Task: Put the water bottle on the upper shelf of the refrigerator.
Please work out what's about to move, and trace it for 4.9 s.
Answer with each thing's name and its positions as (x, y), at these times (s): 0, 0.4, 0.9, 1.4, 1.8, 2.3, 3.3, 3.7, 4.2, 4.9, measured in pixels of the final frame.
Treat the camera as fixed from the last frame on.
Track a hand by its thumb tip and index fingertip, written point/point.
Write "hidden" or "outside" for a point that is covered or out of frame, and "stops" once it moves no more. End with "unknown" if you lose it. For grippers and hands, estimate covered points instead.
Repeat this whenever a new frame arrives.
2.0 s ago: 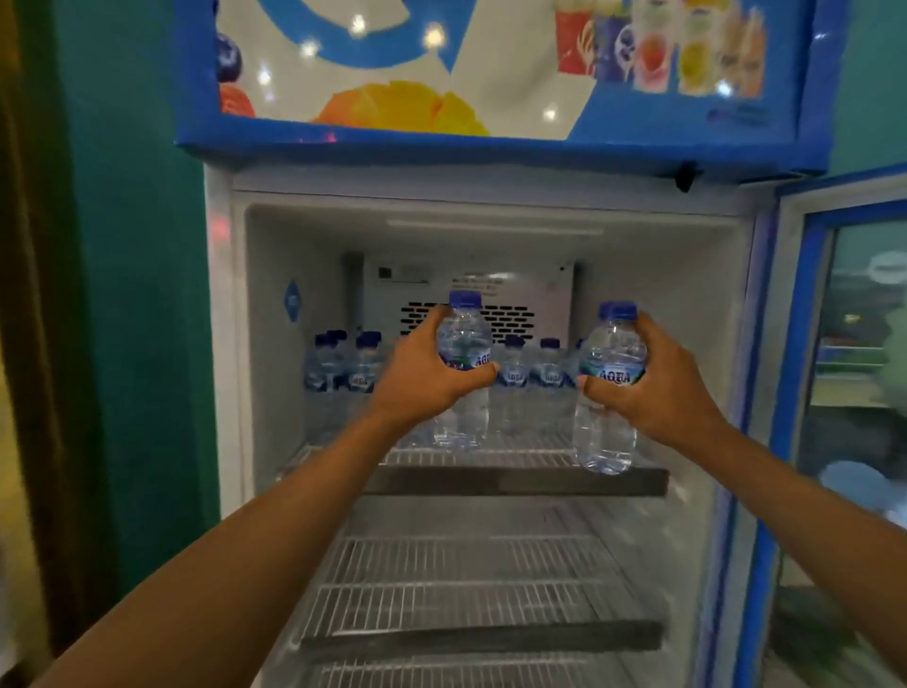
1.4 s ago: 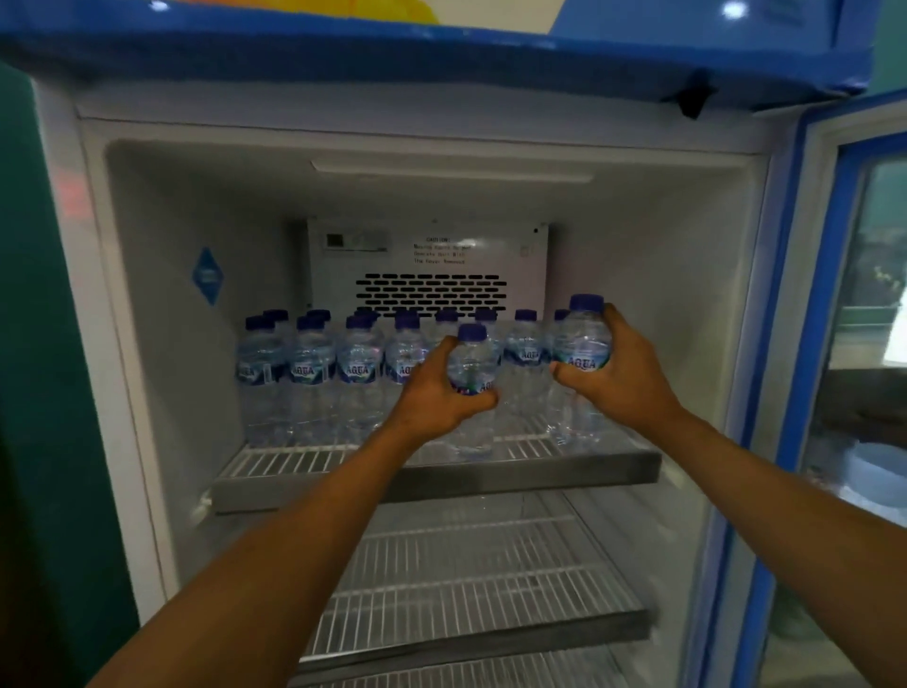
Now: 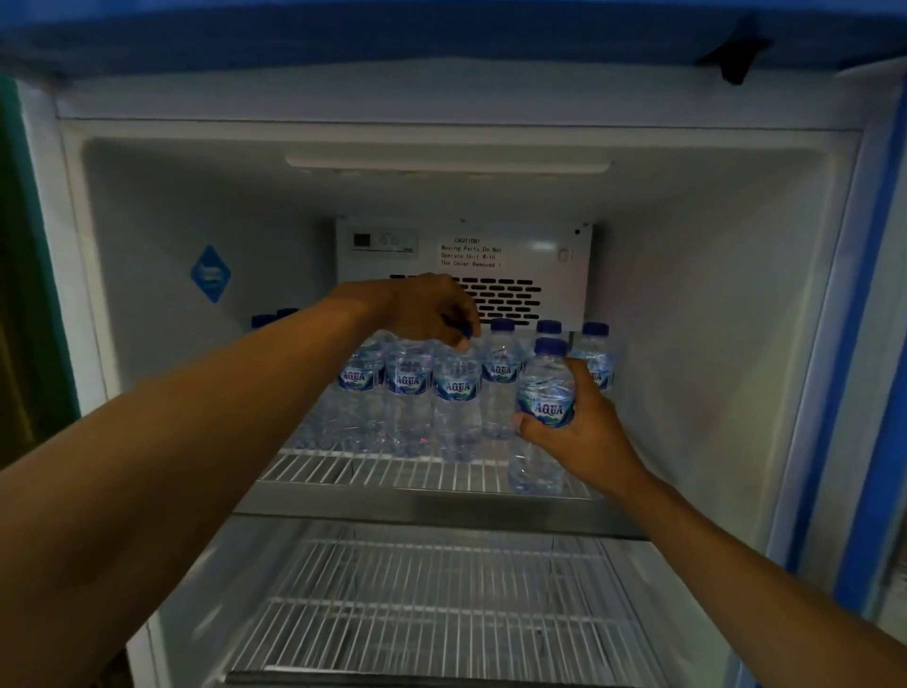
small blue-capped water bottle: (543, 417) (543, 417) (543, 417) (543, 416) (514, 398) (503, 394) stops
left hand: (468, 346)/(479, 337) (466, 345)/(479, 335) (462, 376)/(480, 333) (462, 375)/(481, 315) (412, 513)/(420, 447) (411, 518)/(424, 437) (407, 516)/(415, 452) (385, 566)/(391, 478) outside unknown
right hand: (513, 420)/(545, 365) (514, 421)/(542, 364) (514, 419)/(540, 362) (521, 437)/(532, 391) (489, 413)/(510, 376) (481, 423)/(511, 376) (500, 434)/(529, 410) (496, 519)/(521, 479) outside unknown

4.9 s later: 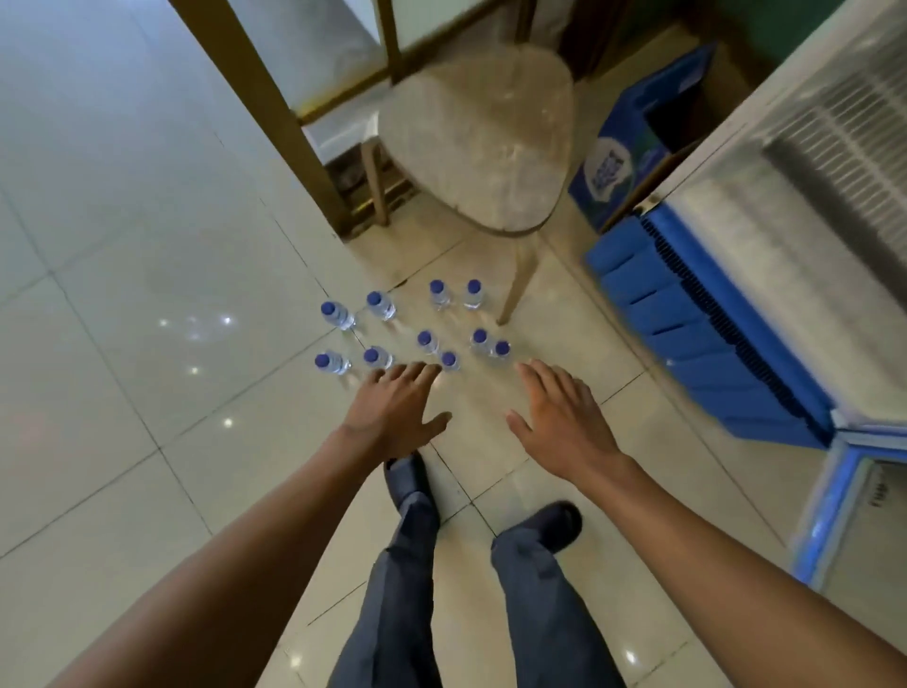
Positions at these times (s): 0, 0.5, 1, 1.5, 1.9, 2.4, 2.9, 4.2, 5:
small blue-capped water bottle: (449, 362) (449, 362) (458, 375) (462, 385) (527, 368) hidden hidden hidden hidden
small blue-capped water bottle: (499, 350) (499, 350) (496, 369) (500, 378) (575, 367) hidden hidden hidden hidden
left hand: (454, 412)/(441, 357) (456, 372)/(451, 345) (465, 383)/(457, 361) (475, 389)/(463, 374) (538, 365)/(522, 347) unknown
right hand: (505, 406)/(522, 356) (486, 369)/(497, 338) (493, 376)/(499, 357) (484, 382)/(497, 371) (551, 365)/(571, 345) unknown

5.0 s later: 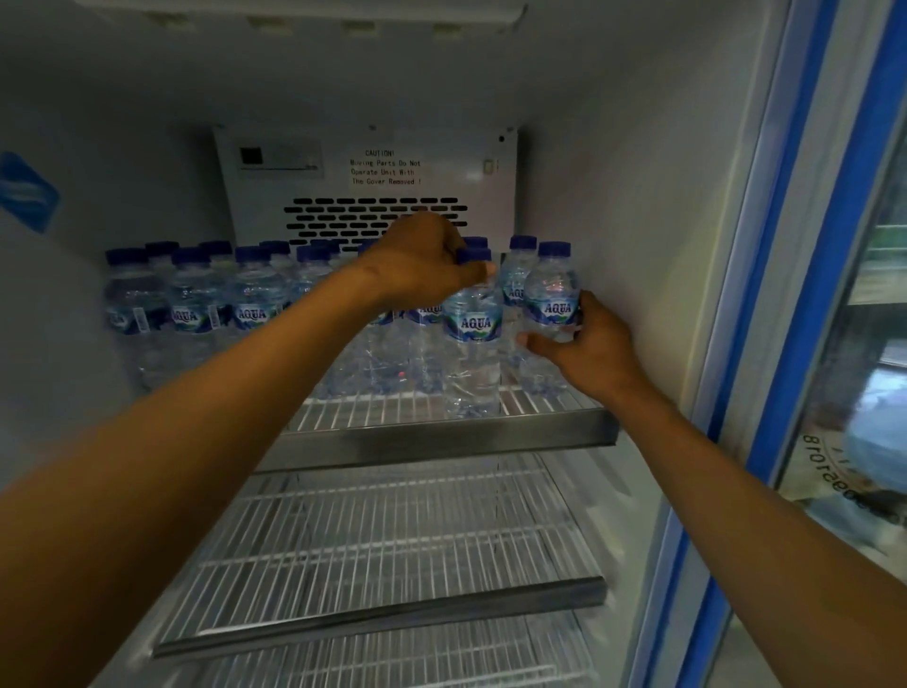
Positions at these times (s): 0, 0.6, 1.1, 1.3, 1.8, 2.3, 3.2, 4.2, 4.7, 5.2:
small blue-capped water bottle: (472, 333) (491, 314) (487, 317) stops
left hand: (492, 264)/(467, 266) (514, 254)/(482, 253) (511, 273)/(498, 244) (506, 309)/(500, 250) (506, 302)/(504, 251) (499, 324)/(495, 229) (372, 687)/(313, 544) unknown
right hand: (521, 333)/(546, 298) (524, 337)/(553, 295) (516, 334)/(545, 290) (513, 331)/(544, 292) (510, 330)/(539, 292) (508, 349)/(544, 303) (401, 643)/(416, 510) unknown

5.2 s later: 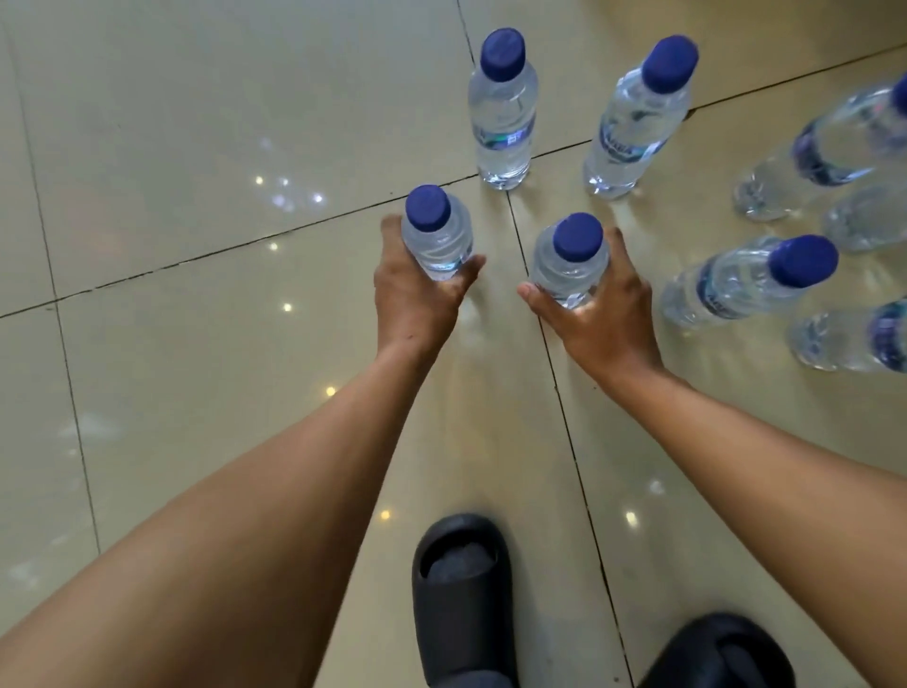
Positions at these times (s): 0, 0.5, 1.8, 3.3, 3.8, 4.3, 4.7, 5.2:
left hand: (486, 259)/(422, 218) (754, 158)/(637, 47) unknown
right hand: (521, 285)/(573, 235) (886, 140)/outside unknown

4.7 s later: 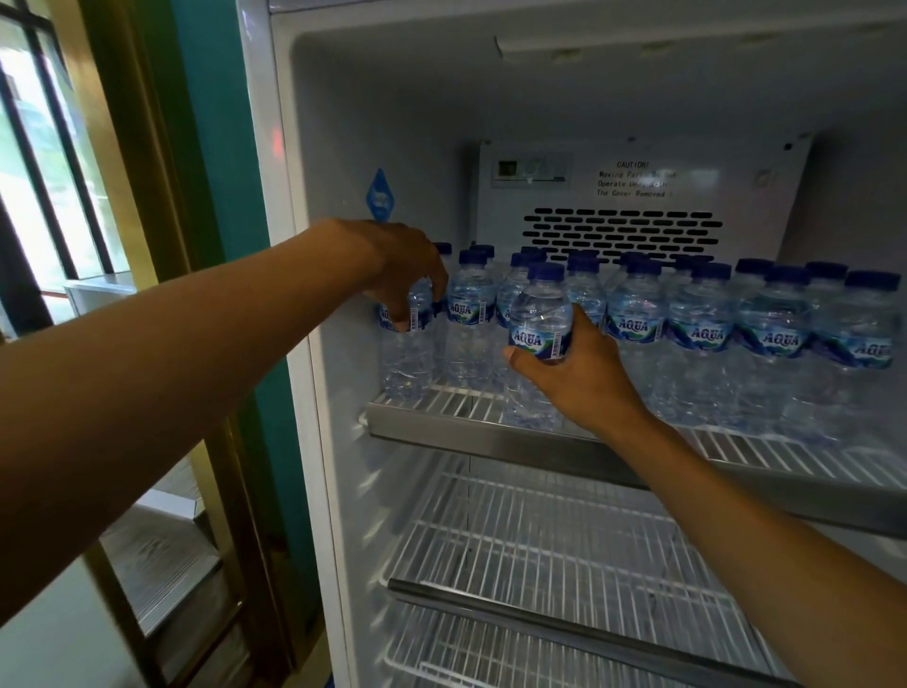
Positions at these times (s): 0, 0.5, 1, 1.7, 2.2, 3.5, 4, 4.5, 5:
small blue-capped water bottle: (537, 346) (540, 347) (481, 335) (448, 334) (444, 334) hidden hidden hidden hidden
left hand: (406, 326)/(440, 290) (464, 434)/(453, 362) (458, 464)/(442, 398) (450, 482)/(442, 390) (448, 492)/(439, 398) outside unknown
right hand: (504, 349)/(534, 312) (508, 364)/(523, 323) (455, 353)/(478, 316) (442, 348)/(473, 317) (438, 349)/(470, 308) outside unknown

